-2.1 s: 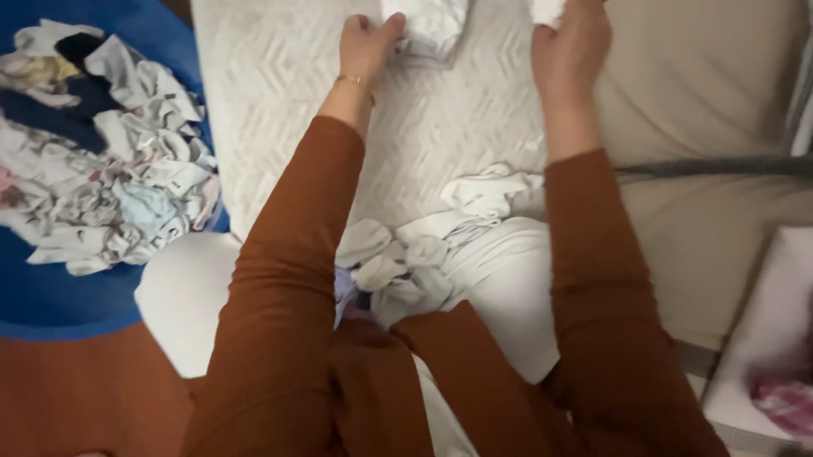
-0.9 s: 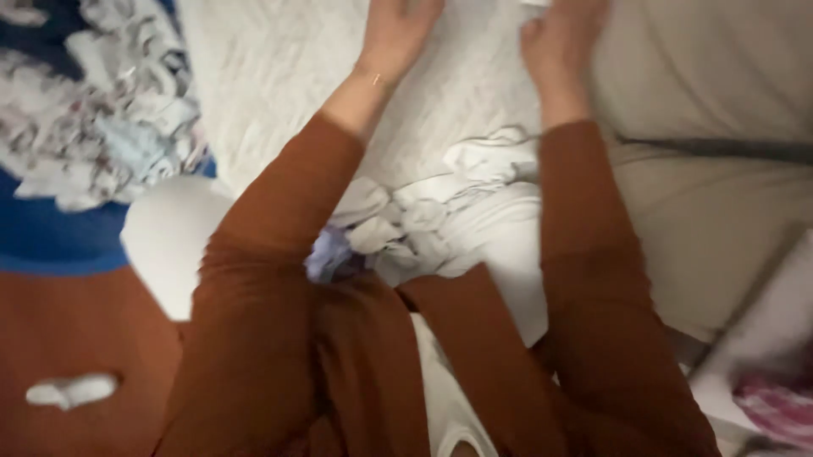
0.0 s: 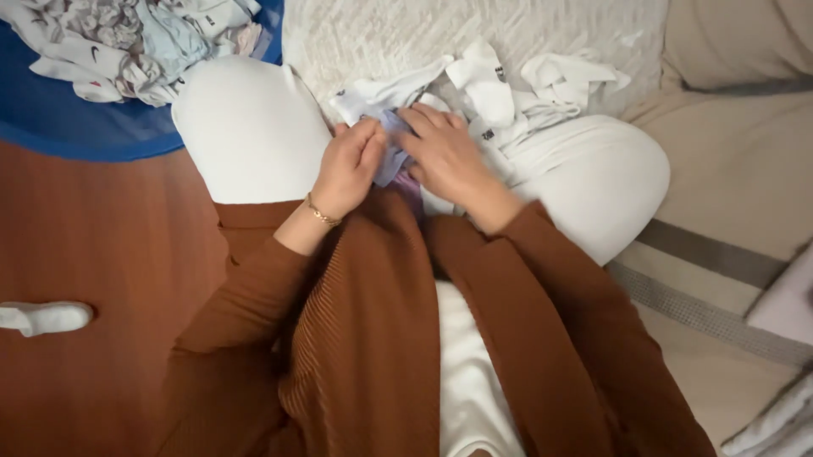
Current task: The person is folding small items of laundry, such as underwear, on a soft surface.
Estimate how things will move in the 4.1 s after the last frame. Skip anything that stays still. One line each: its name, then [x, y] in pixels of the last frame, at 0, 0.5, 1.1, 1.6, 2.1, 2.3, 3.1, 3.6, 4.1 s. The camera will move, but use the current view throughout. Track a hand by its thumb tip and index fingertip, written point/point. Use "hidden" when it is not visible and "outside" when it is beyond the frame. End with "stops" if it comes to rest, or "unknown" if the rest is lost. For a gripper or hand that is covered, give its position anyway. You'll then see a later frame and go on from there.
lavender underwear: [391, 146] [381, 185] [459, 82] [423, 54] outside outside [397, 12] [411, 39] [409, 84]
left hand: [381, 136]/[378, 146] [394, 127]/[397, 133] [361, 72]/[393, 39] outside [355, 7]/outside [346, 23]/outside [339, 9]/outside [460, 82]/[504, 12] outside
right hand: [416, 159]/[401, 130] [404, 188]/[401, 178] [569, 46]/[567, 35] [558, 5]/outside outside outside outside outside [506, 80]/[483, 105]

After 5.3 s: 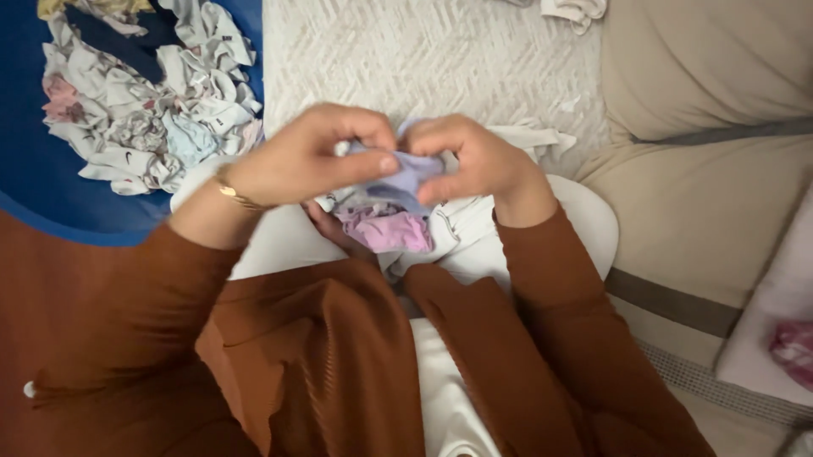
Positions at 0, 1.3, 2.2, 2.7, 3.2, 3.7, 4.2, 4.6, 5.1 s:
lavender underwear: [400, 175] [383, 195] [364, 263] [373, 122] [376, 8] [386, 44] [394, 37] [389, 35] [386, 21]
left hand: [390, 172]/[382, 174] [250, 262]/[249, 280] [239, 250]/[244, 240] [170, 30]/[161, 15] [308, 78]/[293, 44] outside/[362, 19] outside outside outside
right hand: [417, 200]/[416, 182] [535, 84]/[531, 63] [501, 216]/[504, 211] [550, 181]/[573, 168] [484, 69]/[476, 57] [417, 26]/[432, 30] [444, 90]/[463, 83] outside outside

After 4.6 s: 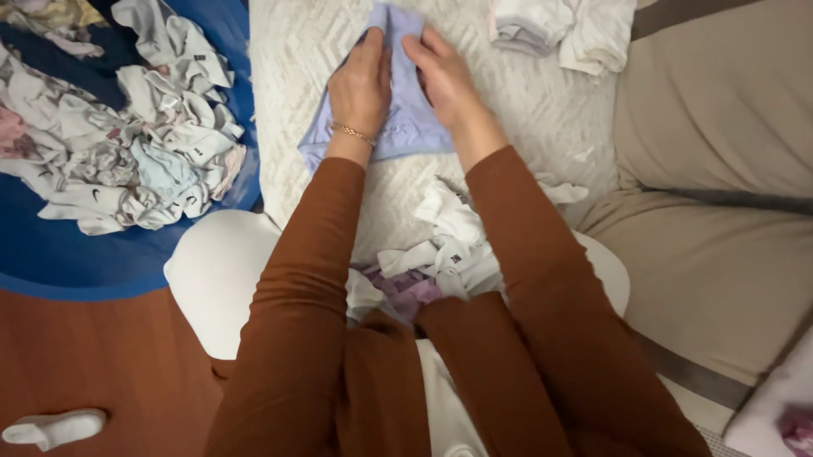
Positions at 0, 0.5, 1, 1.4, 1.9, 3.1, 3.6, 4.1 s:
lavender underwear: [401, 104] [399, 92] [396, 79] [389, 118] [374, 108] [387, 120] [409, 123] [433, 123]
left hand: [386, 49]/[378, 28] [367, 36]/[352, 16] [318, 129]/[300, 137] [323, 157]/[308, 134] [399, 141]/[405, 113] [311, 113]/[298, 119] [328, 107]/[321, 116] [402, 114]/[405, 110]
right hand: [407, 42]/[410, 27] [416, 45]/[433, 16] [486, 93]/[500, 92] [457, 119]/[457, 110] [400, 55]/[403, 20] [412, 142]/[381, 123] [400, 179]/[373, 143] [473, 118]/[482, 100]

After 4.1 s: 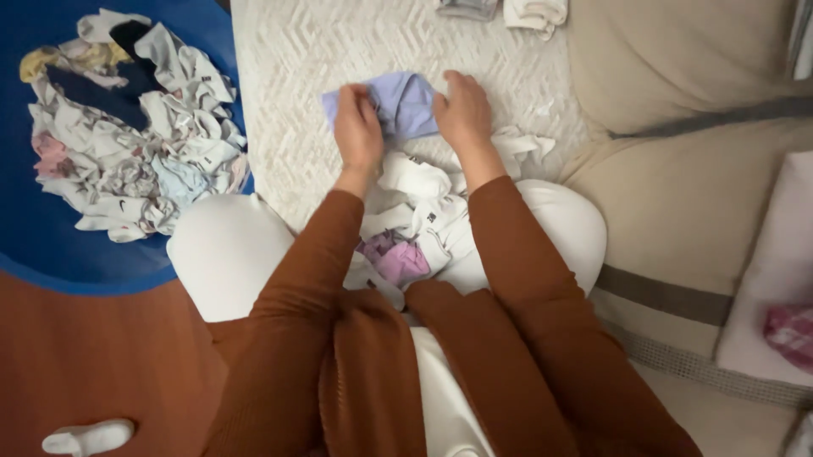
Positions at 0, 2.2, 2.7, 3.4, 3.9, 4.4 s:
lavender underwear: [396, 104] hidden [533, 9] hidden hidden outside
pink underwear: [395, 258] [395, 258] [395, 258] [391, 269] [411, 225] [347, 181]
left hand: [365, 97]/[368, 94] [335, 152]/[337, 147] [337, 153]/[340, 148] [361, 265]/[354, 259] [384, 242]/[378, 192] [315, 174]/[324, 169]

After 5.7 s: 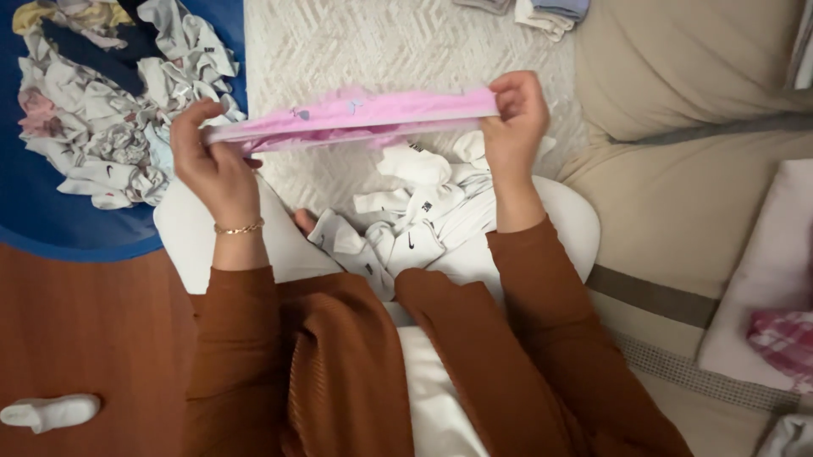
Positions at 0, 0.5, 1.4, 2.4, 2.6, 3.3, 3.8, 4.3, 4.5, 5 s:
pink underwear: [362, 117] [380, 128] [367, 245] [364, 72] [359, 71] [352, 45] [359, 47] [345, 63] [338, 65] [371, 80]
left hand: [217, 144]/[228, 110] [280, 151]/[280, 140] [253, 233]/[285, 218] [334, 53]/[326, 61] [345, 17]/[335, 17] [343, 92]/[338, 81] [351, 97]/[354, 83] [378, 77]/[371, 39] [375, 90]/[367, 57] [308, 89]/[295, 92]
right hand: [479, 96]/[494, 86] [477, 102]/[489, 89] [504, 204]/[469, 191] [390, 57]/[400, 61] [360, 25]/[366, 23] [404, 89]/[416, 79] [418, 88]/[418, 79] outside [364, 42]/[363, 31] [376, 121]/[368, 107]

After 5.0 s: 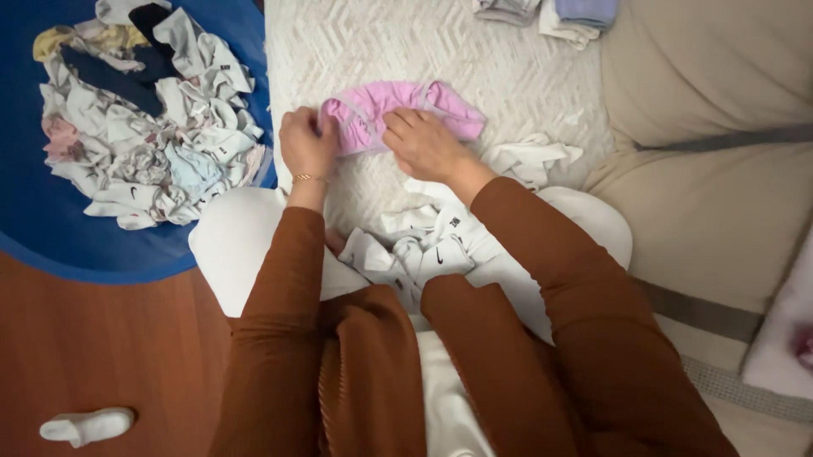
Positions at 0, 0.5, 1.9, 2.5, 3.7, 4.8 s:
pink underwear: [391, 112] [424, 116] [391, 115] outside outside outside
pale blue underwear: [192, 170] [192, 170] [192, 170] [192, 170] [192, 170] [112, 143]
left hand: [327, 118]/[314, 122] [373, 95]/[368, 103] [374, 136]/[366, 128] [313, 151]/[311, 140] [230, 213]/[233, 199] [142, 232]/[166, 153]
right hand: [396, 150]/[388, 137] [375, 173]/[371, 131] [389, 159]/[385, 124] [599, 8]/outside [343, 123]/[333, 86] [300, 155]/[291, 101]

